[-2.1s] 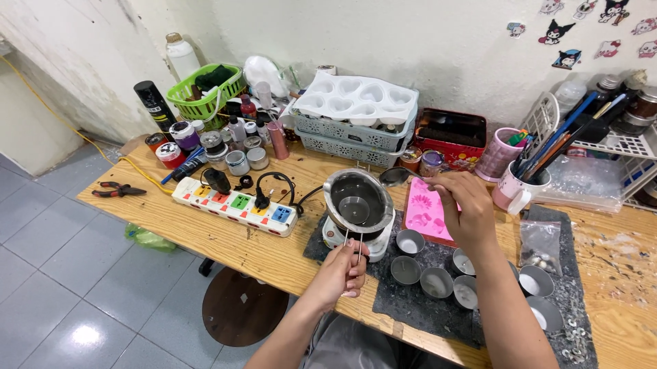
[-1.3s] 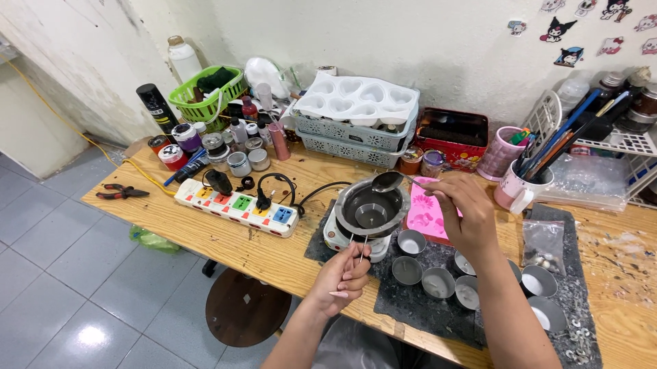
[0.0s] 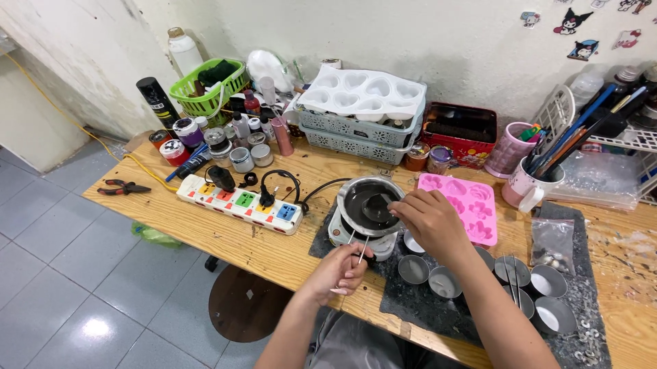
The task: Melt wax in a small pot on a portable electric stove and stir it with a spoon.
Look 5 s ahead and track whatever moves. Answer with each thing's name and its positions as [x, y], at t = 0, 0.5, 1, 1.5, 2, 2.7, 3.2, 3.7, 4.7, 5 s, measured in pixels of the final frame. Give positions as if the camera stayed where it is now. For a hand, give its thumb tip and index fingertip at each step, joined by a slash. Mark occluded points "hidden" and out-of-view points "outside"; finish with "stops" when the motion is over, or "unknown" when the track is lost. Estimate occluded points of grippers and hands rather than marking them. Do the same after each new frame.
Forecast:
metal spoon: [384, 208] [387, 202] [387, 201] [370, 193] [367, 203] [361, 204] [379, 184] [374, 187] [392, 205] [382, 186]
left hand: [357, 243]/[370, 256] [324, 221]/[334, 220] [315, 210]/[328, 204] [318, 215]/[330, 211] [315, 213]/[329, 211] [317, 215]/[330, 211] [332, 231]/[344, 235] [337, 229]/[343, 252] [345, 240]/[358, 261] [354, 245]/[368, 265]
right hand: [395, 214]/[393, 207] [397, 208]/[397, 204] [397, 207]/[398, 202] [378, 192]/[376, 189] [373, 200]/[371, 192] [386, 214]/[368, 212] [407, 193]/[397, 183] [397, 198]/[386, 192] [419, 213]/[404, 202] [416, 205]/[397, 193]

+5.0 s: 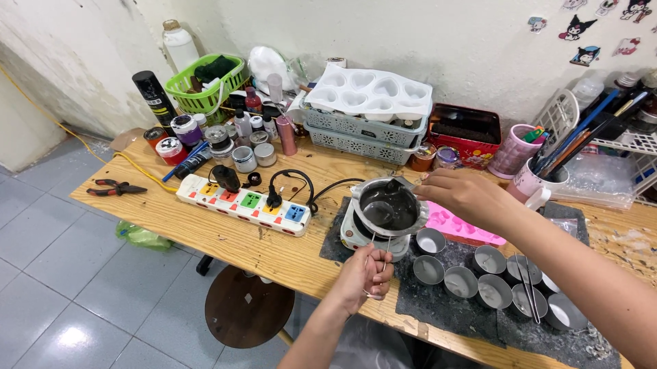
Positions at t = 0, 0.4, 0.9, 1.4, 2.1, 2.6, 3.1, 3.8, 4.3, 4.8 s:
metal spoon: [401, 183] [411, 213] [413, 209] [416, 207] [417, 197] [421, 201] [386, 191] [385, 205] [411, 183] [393, 203]
left hand: [369, 243]/[385, 262] [378, 246]/[397, 262] [392, 251]/[415, 263] [406, 252]/[431, 264] [404, 251]/[430, 260] [403, 252]/[428, 262] [399, 249]/[421, 265] [390, 248]/[410, 265] [343, 222]/[355, 218] [332, 206]/[347, 204]
right hand: [436, 202]/[417, 190] [435, 218]/[425, 207] [442, 220]/[425, 207] [452, 224]/[430, 208] [426, 191]/[435, 188] [428, 197]/[433, 193] [391, 187]/[396, 181] [403, 209]/[398, 202] [418, 182]/[422, 174] [410, 210]/[402, 204]

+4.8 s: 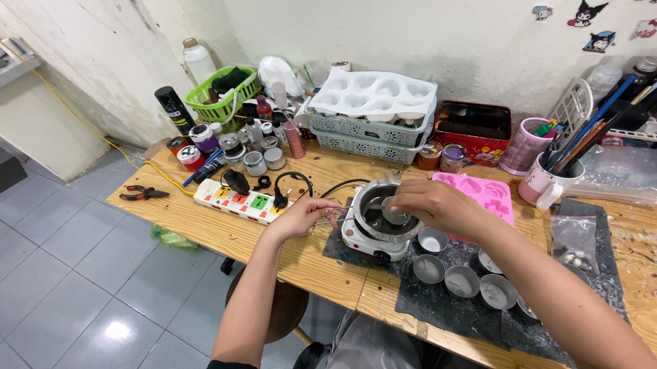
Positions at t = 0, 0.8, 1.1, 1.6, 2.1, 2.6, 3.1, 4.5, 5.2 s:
metal spoon: [380, 206] [402, 209] [407, 210] [390, 201] [400, 201] [388, 198] [382, 200] [376, 206] [399, 220]
left hand: [329, 210]/[344, 208] [336, 234]/[346, 227] [357, 252]/[364, 242] [392, 266]/[406, 270] [389, 264]/[402, 269] [405, 266]/[409, 281] [400, 261]/[408, 277] [393, 257]/[405, 273] [392, 254]/[407, 272]
right hand: [396, 213]/[389, 207] [418, 200]/[416, 197] [435, 199]/[428, 202] [401, 203]/[402, 198] [423, 197]/[419, 195] [397, 213]/[396, 203] [387, 208]/[393, 203] [381, 220]/[386, 214] [422, 232]/[422, 227]

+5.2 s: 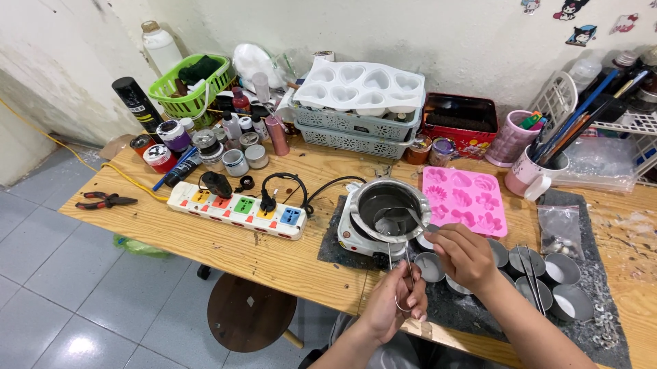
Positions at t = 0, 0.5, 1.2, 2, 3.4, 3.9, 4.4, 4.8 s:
metal spoon: [407, 227] [401, 212] [411, 213] [402, 211] [408, 207] [434, 220] stops
metal tweezers: [532, 280] [532, 280] [532, 280] [532, 280] [532, 280] [532, 280] [553, 286] [450, 206]
left hand: [398, 261]/[415, 280] [398, 261]/[414, 281] [398, 262]/[413, 281] [396, 263]/[414, 281] [397, 263]/[412, 281] [413, 263]/[428, 278] stops
right hand: [432, 238]/[432, 234] [411, 238]/[410, 226] [446, 195]/[433, 200] [412, 237]/[411, 225] [427, 218]/[428, 214] [471, 240]/[477, 223] [541, 283]/[555, 286] [455, 215]/[461, 207]

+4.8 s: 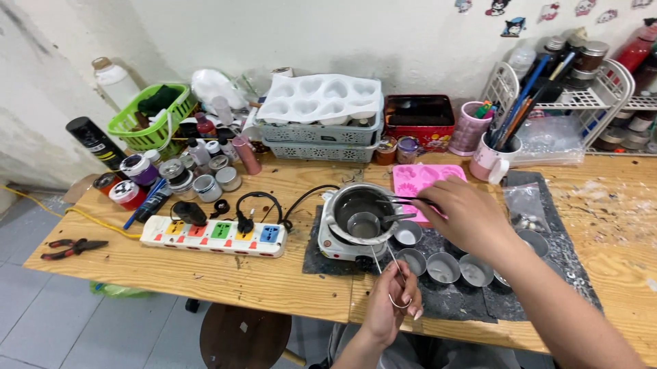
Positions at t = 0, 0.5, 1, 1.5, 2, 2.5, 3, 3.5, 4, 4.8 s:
metal tweezers: [407, 201] [378, 206] [400, 221] [407, 225] [410, 228] [411, 228] [412, 229] [412, 229] [401, 193] [454, 211]
small aluminium cup: [363, 224] [361, 223] [372, 219] [377, 219] [382, 219] [383, 219] [383, 220] [384, 222] [377, 197] [434, 221]
right hand: [418, 208]/[423, 199] [382, 209]/[394, 206] [415, 236]/[421, 231] [421, 238]/[422, 230] [421, 239]/[423, 235] [421, 241]/[422, 237] [420, 240]/[422, 237] [420, 242]/[422, 238] [411, 204]/[418, 201] [459, 210]/[470, 210]

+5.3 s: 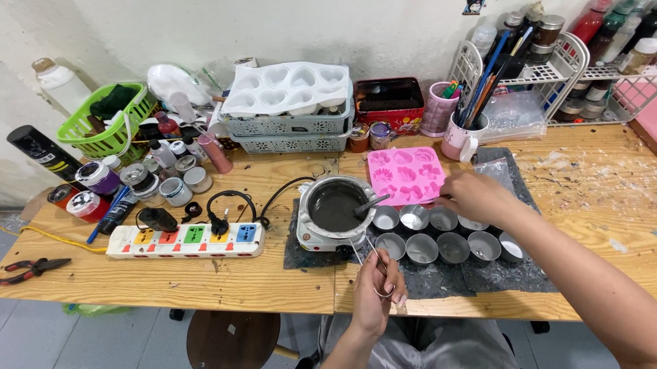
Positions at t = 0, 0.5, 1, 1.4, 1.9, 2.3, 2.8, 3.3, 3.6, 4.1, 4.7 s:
metal spoon: [370, 205] [370, 205] [370, 205] [370, 205] [370, 205] [370, 205] [370, 205] [370, 205] [370, 205] [370, 205] [354, 204]
metal tweezers: [435, 200] [450, 202] [456, 187] [475, 195] [491, 183] [409, 163] [361, 181] [509, 226] [486, 230] [479, 230] [474, 234]
small aluminium cup: [442, 218] [442, 218] [442, 218] [443, 218] [449, 197] [367, 188] [335, 210] [326, 214] stops
right hand: [438, 203]/[443, 198] [442, 207]/[443, 203] [448, 193]/[453, 193] [468, 193]/[472, 193] [485, 178]/[486, 170] [403, 159]/[403, 150] [356, 189]/[359, 179] [496, 218]/[502, 214] [480, 237]/[488, 231] [479, 238]/[486, 237] [387, 196]/[380, 190]

